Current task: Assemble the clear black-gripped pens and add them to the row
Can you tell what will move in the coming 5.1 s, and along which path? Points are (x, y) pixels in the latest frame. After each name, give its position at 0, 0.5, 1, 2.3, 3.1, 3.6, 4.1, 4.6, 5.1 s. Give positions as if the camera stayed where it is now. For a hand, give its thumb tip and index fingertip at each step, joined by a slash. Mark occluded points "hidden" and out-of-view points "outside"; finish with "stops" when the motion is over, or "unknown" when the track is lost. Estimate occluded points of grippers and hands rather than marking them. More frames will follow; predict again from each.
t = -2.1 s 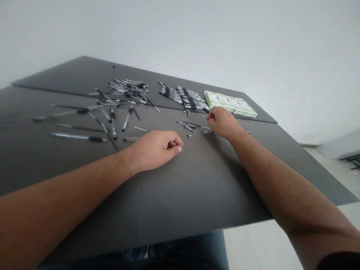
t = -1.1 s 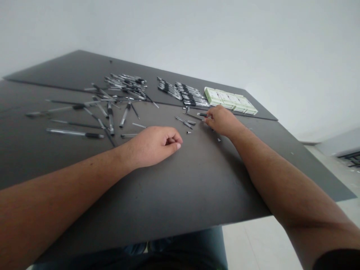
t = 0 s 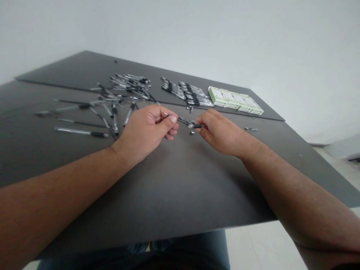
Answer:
clear pen barrel with black grip: (196, 126) (213, 101) (204, 122) (200, 122) (199, 123) (192, 132) (185, 134) (181, 141) (181, 143)
thin ink refill: (177, 118) (176, 117) (170, 111) (171, 109) (171, 110) (178, 128) hidden hidden hidden
left hand: (177, 117)/(177, 118) (170, 110)/(172, 114) (163, 102)/(164, 105) (164, 98)/(164, 103) (164, 100)/(164, 105) (183, 131)/(187, 129) (189, 139)/(193, 138) (183, 129)/(180, 139) (183, 131)/(180, 139)
right hand: (198, 128)/(194, 129) (213, 108)/(207, 111) (208, 124)/(203, 125) (209, 127)/(203, 128) (209, 127)/(203, 128) (201, 136)/(195, 136) (189, 143)/(192, 146) (221, 130)/(218, 131) (222, 141)/(222, 141)

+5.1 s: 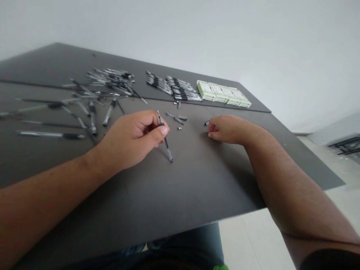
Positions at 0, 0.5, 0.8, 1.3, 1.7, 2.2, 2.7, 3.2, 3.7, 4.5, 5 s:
clear pen barrel with black grip: (165, 140) (167, 141) (159, 142) (171, 137) (169, 140) (167, 142) (169, 145) (168, 147) (168, 146) (168, 148) (166, 149)
small metal pen tip: (209, 135) (206, 130) (200, 127) (183, 129) (179, 137) (177, 139) (179, 143) hidden hidden hidden hidden
left hand: (166, 127)/(164, 136) (168, 129)/(166, 135) (165, 127)/(167, 135) (170, 142)/(168, 145) (170, 144)/(168, 147) (170, 144)/(168, 147) (172, 148)/(169, 150) (171, 150)/(168, 152) stops
right hand: (212, 136)/(211, 136) (210, 132)/(203, 130) (196, 126)/(197, 125) (181, 130)/(185, 127) (177, 138)/(181, 135) (178, 141)/(180, 142) (176, 147)/(182, 147) (175, 147)/(184, 151) (175, 146)/(182, 150) (175, 150)/(181, 153) (193, 124)/(185, 126)

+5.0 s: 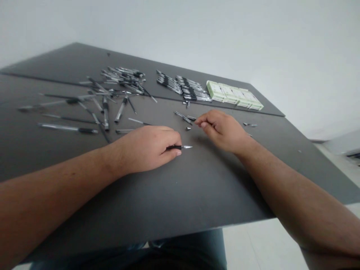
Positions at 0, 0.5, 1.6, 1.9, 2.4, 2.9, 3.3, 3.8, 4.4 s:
clear pen barrel with black grip: (174, 148) (176, 147) (175, 142) (177, 140) (180, 139) (182, 135) (181, 136) (184, 127) (172, 115)
clear pen cap with black clip: (191, 118) (193, 117) (192, 140) (189, 139) (188, 139) (191, 132) (189, 134) (192, 121) (162, 94)
left hand: (177, 150)/(175, 152) (178, 150)/(176, 151) (177, 146)/(176, 146) (175, 144)/(176, 145) (175, 142)/(174, 144) (179, 142)/(175, 151) (177, 141)/(175, 150) (182, 135)/(183, 141) (180, 114)/(179, 116)
right hand: (202, 125)/(194, 126) (199, 125)/(192, 122) (193, 145)/(189, 141) (193, 141)/(185, 138) (192, 140)/(181, 139) (191, 133)/(186, 132) (184, 133)/(188, 137) (188, 129)/(190, 132) (181, 146)/(182, 148)

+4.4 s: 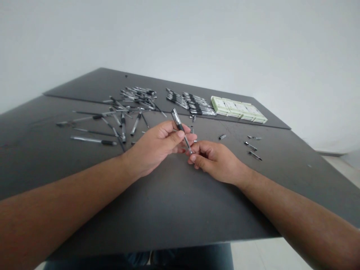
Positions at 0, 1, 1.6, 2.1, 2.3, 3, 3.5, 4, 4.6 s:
clear pen barrel with black grip: (182, 130) (182, 103) hidden hidden hidden hidden hidden hidden hidden
short clear pen cap: (222, 137) (222, 137) (222, 137) (222, 137) (222, 137) (222, 137) (217, 132) hidden hidden
left hand: (189, 131)/(188, 132) (188, 157)/(192, 157) stops
right hand: (189, 158)/(190, 160) (186, 109)/(185, 108) (231, 117)/(229, 117) (267, 130)/(265, 130) (269, 128)/(267, 128) (237, 138)/(237, 134) (211, 133)/(214, 126) (197, 123)/(196, 120) (201, 119)/(200, 114)

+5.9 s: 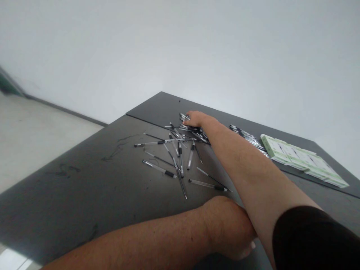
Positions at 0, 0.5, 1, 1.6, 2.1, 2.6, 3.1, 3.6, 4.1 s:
bunch of clear pen barrels: (188, 120) (187, 118) (187, 118) (236, 115) (298, 185) (298, 188) (309, 204) (320, 213) (320, 213)
left hand: (254, 246)/(255, 237) (253, 245)/(254, 236) (253, 244)/(253, 237) (250, 239)/(243, 236) (241, 231)/(239, 233) (237, 229)/(237, 231) (238, 230)/(236, 231) (237, 229)/(236, 230) (242, 232)/(241, 236)
right hand: (184, 124)/(186, 115) (188, 121)/(188, 116) (187, 122)/(187, 118) (234, 122)/(229, 118) (295, 187)/(289, 183) (290, 185)/(283, 183) (296, 187)/(283, 181) (304, 183)/(291, 174) (302, 208)/(287, 193)

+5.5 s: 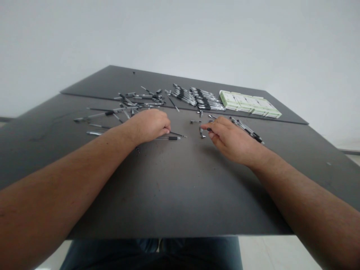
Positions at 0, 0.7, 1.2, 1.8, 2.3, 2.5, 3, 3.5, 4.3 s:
clear pen barrel with black grip: (210, 130) (209, 132) (209, 136) (194, 138) (207, 126) (216, 124) (232, 114) (211, 113) (203, 130)
thin ink refill: (172, 133) (172, 133) (172, 133) (178, 136) (185, 123) (183, 112) (178, 113) (171, 108) (166, 105)
left hand: (166, 129)/(166, 132) (165, 127)/(163, 130) (165, 127)/(165, 131) (170, 131)/(171, 135) (181, 124)/(182, 125) (181, 116)/(180, 120) (180, 115)/(175, 123) (174, 109)/(175, 114) (171, 93)/(166, 104)
right hand: (211, 133)/(199, 128) (210, 136)/(197, 130) (206, 135)/(198, 132) (194, 136)/(194, 137) (205, 127)/(199, 124) (216, 129)/(202, 125) (225, 108)/(217, 114) (212, 118)/(212, 112) (207, 135)/(204, 135)

